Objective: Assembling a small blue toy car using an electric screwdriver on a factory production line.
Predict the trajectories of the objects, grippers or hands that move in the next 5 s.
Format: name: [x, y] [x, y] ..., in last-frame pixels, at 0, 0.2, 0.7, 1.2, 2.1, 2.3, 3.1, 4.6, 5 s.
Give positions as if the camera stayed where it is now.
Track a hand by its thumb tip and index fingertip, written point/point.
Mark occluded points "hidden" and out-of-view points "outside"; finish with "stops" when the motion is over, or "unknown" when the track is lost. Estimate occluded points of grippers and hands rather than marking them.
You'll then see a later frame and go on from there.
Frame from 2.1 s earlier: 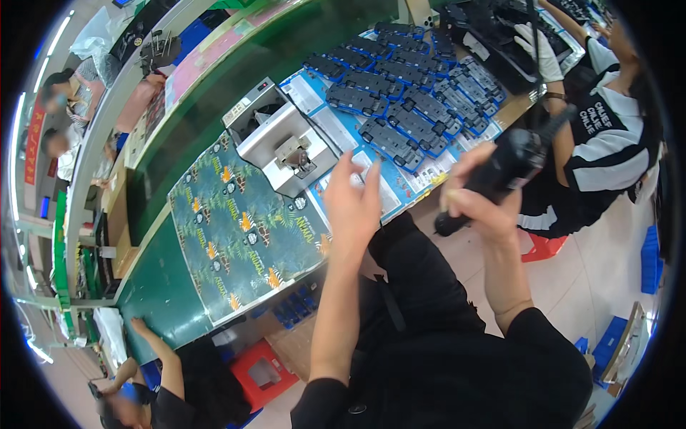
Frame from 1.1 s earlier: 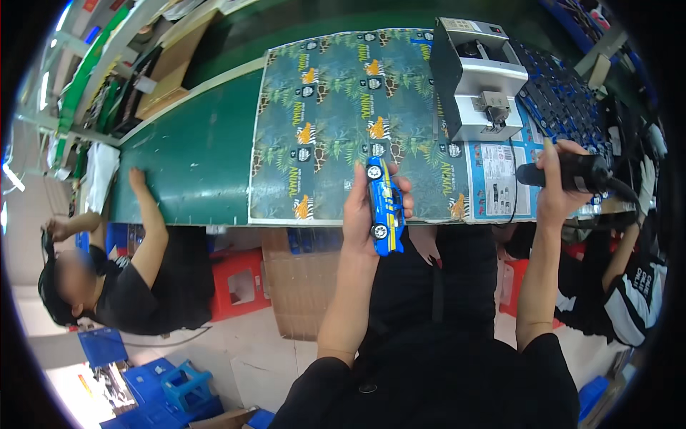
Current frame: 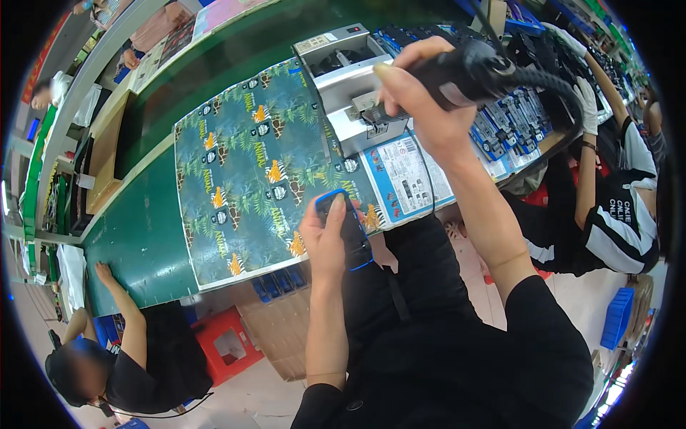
black electric screwdriver: [445, 80] [414, 61] [442, 159] [414, 187] [458, 170] [456, 81] [434, 170] [449, 190] [437, 151]
blue toy car: [345, 230] [349, 225] [345, 227] [342, 226] [334, 226] [309, 212] [309, 215] [296, 235] [304, 229]
left hand: [338, 200]/[343, 197] [344, 199]/[347, 196] [350, 197]/[349, 191] [354, 197]/[350, 190] [327, 192]/[325, 185] [304, 201]/[303, 182] [331, 203]/[301, 175] [292, 202]/[313, 185] [276, 205]/[306, 186]
right hand: [378, 76]/[392, 74] [353, 72]/[368, 70] [454, 146]/[428, 135] [390, 191]/[391, 165] [470, 172]/[447, 154] [409, 66]/[420, 66] [430, 160]/[409, 157] [451, 198]/[432, 176] [401, 152]/[409, 147]

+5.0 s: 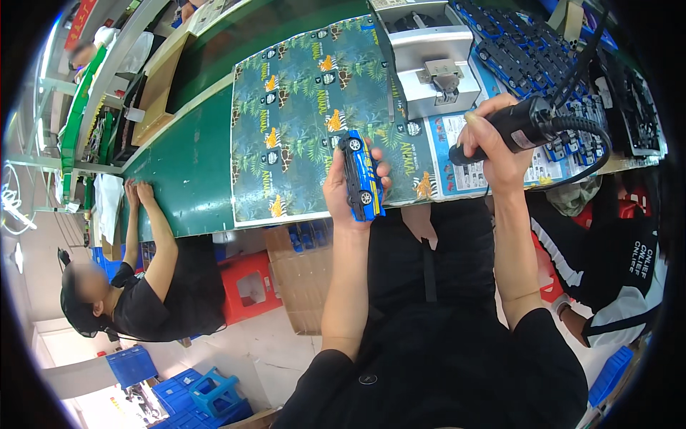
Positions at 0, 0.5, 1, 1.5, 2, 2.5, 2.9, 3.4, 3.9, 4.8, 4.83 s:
black electric screwdriver: [504, 132] [508, 132] [505, 138] [609, 238] [613, 239] [584, 186] [558, 156] [531, 68] [485, 64] [440, 123] [440, 123]
blue toy car: [360, 176] [329, 136] [202, 180] [124, 207] stops
blue toy car: hidden hidden hidden [582, 133] [590, 137] [372, 157] [350, 167] [373, 162] [370, 160] [349, 156] [347, 156]
left hand: [331, 153]/[365, 140] [392, 175]/[375, 112] [243, 207]/[205, 169] [493, 164]/[486, 140] [556, 133]/[536, 117] [336, 137]/[369, 127] [337, 151]/[364, 141] [383, 151]/[381, 143] [378, 146]/[379, 138] [388, 144]/[387, 137] [388, 144]/[387, 137]
right hand: [469, 124]/[477, 121] [482, 119]/[486, 117] [490, 124]/[490, 119] [596, 268]/[601, 233] [593, 263]/[592, 233] [582, 174]/[578, 167] [554, 139]/[555, 132] [506, 41]/[507, 39] [451, 39]/[461, 63] [446, 120]/[429, 94] [441, 122]/[427, 94]

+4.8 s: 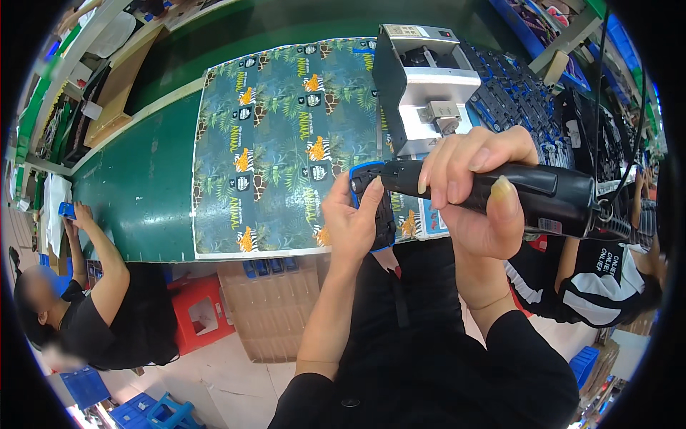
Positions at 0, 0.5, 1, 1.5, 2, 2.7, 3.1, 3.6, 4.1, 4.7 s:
black electric screwdriver: [495, 192] [476, 193] [477, 190] [495, 195] [483, 174] [494, 211] [469, 214] [447, 258] [439, 256] [513, 229]
blue toy car: [373, 206] [371, 202] [373, 203] [340, 211] [361, 210] [343, 210] [337, 213] [334, 207] [338, 210] [325, 214]
left hand: [379, 181]/[376, 173] [383, 182]/[379, 172] [384, 185]/[378, 172] [321, 189]/[315, 174] [361, 198]/[341, 175] [351, 201]/[329, 170] [349, 201]/[328, 170] [347, 191]/[329, 167] [353, 188]/[337, 168] [289, 180]/[330, 167]
right hand: [502, 193]/[480, 158] [460, 207]/[455, 165] [450, 223]/[452, 176] [480, 185]/[473, 176] [450, 162]/[451, 162] [534, 192]/[504, 193] [498, 193]/[466, 196] [409, 288]/[416, 244] [407, 312]/[411, 261] [521, 251]/[502, 215]

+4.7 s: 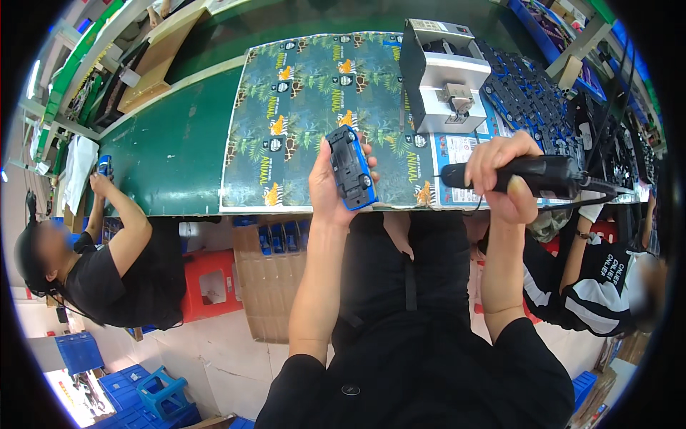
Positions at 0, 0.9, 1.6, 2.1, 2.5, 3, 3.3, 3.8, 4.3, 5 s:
black electric screwdriver: [514, 176] [530, 168] [595, 242] [598, 247] [576, 223] [560, 209] [558, 208] [565, 203] [559, 192] [539, 172]
blue toy car: [350, 168] [272, 134] [175, 131] stops
blue toy car: hidden hidden [543, 155] [531, 164] [444, 194] [420, 198] [412, 197] [409, 193] [413, 188] [414, 188]
left hand: [320, 142]/[357, 135] [291, 163]/[281, 112] [531, 160]/[514, 140] [544, 161]/[529, 143] [454, 173]/[452, 168] [420, 172]/[430, 173] [399, 166]/[422, 166] [395, 163]/[424, 162] [417, 169]/[418, 161] [424, 171]/[422, 162]
right hand: [523, 194]/[505, 165] [511, 155]/[516, 154] [581, 245]/[582, 231] [581, 248]/[579, 232] [568, 221]/[560, 210] [566, 205]/[553, 195] [568, 206]/[555, 196] [565, 198]/[553, 188] [553, 182]/[545, 176] [554, 165]/[542, 152]

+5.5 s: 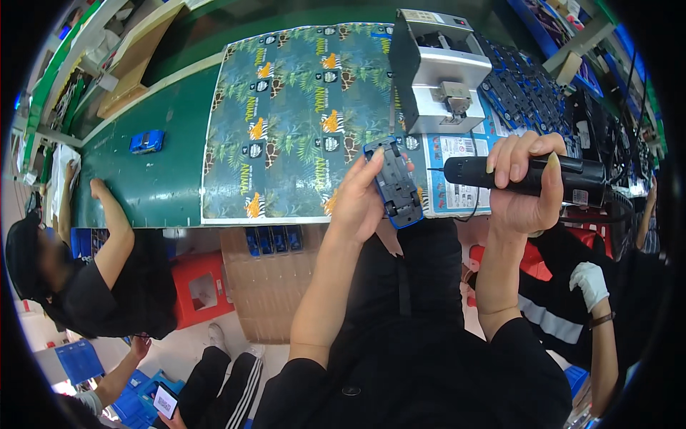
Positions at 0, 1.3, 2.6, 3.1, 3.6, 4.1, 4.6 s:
black electric screwdriver: [527, 176] [508, 184] [491, 152] [494, 149] [504, 176] [598, 260] [609, 279]
blue toy car: [392, 183] [362, 192] hidden hidden [223, 228] hidden hidden
left hand: [375, 154]/[392, 150] [375, 168]/[373, 153] [266, 218]/[266, 226] [263, 216]/[260, 222] [275, 265]/[273, 264] [481, 211]/[485, 200] [557, 169]/[539, 145]
right hand: [557, 170]/[536, 153] [531, 169]/[516, 159] [512, 104]/[503, 114] [515, 101]/[504, 110] [549, 157]/[528, 148] [596, 278]/[591, 256] [596, 296]/[593, 269]

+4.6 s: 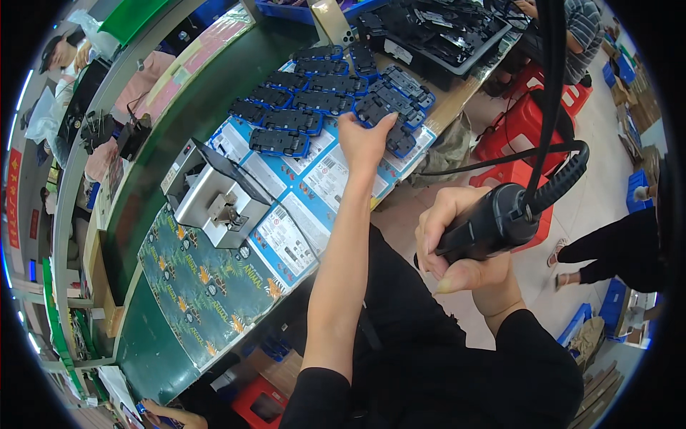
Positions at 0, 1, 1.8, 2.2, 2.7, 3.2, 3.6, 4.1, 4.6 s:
black electric screwdriver: [480, 227] [288, 196] [276, 182] stops
blue toy car: [384, 125] [240, 322] [263, 310] [275, 307] [272, 305] [292, 295] [277, 310] [269, 318] [268, 318]
left hand: [395, 119]/[362, 119] [303, 276]/[289, 265] [318, 283]/[308, 266] [329, 283]/[316, 265] [287, 285]/[297, 269] [293, 285]/[309, 269] [320, 283]/[314, 271] [323, 292]/[314, 279] [338, 306]/[323, 292]
right hand: [436, 292]/[434, 240] [284, 240]/[312, 177] [315, 278]/[311, 263] [315, 281]/[311, 271] [326, 319]/[332, 286] [334, 282]/[329, 284] [332, 300]/[328, 282] [322, 296]/[320, 268] [322, 314]/[312, 294]

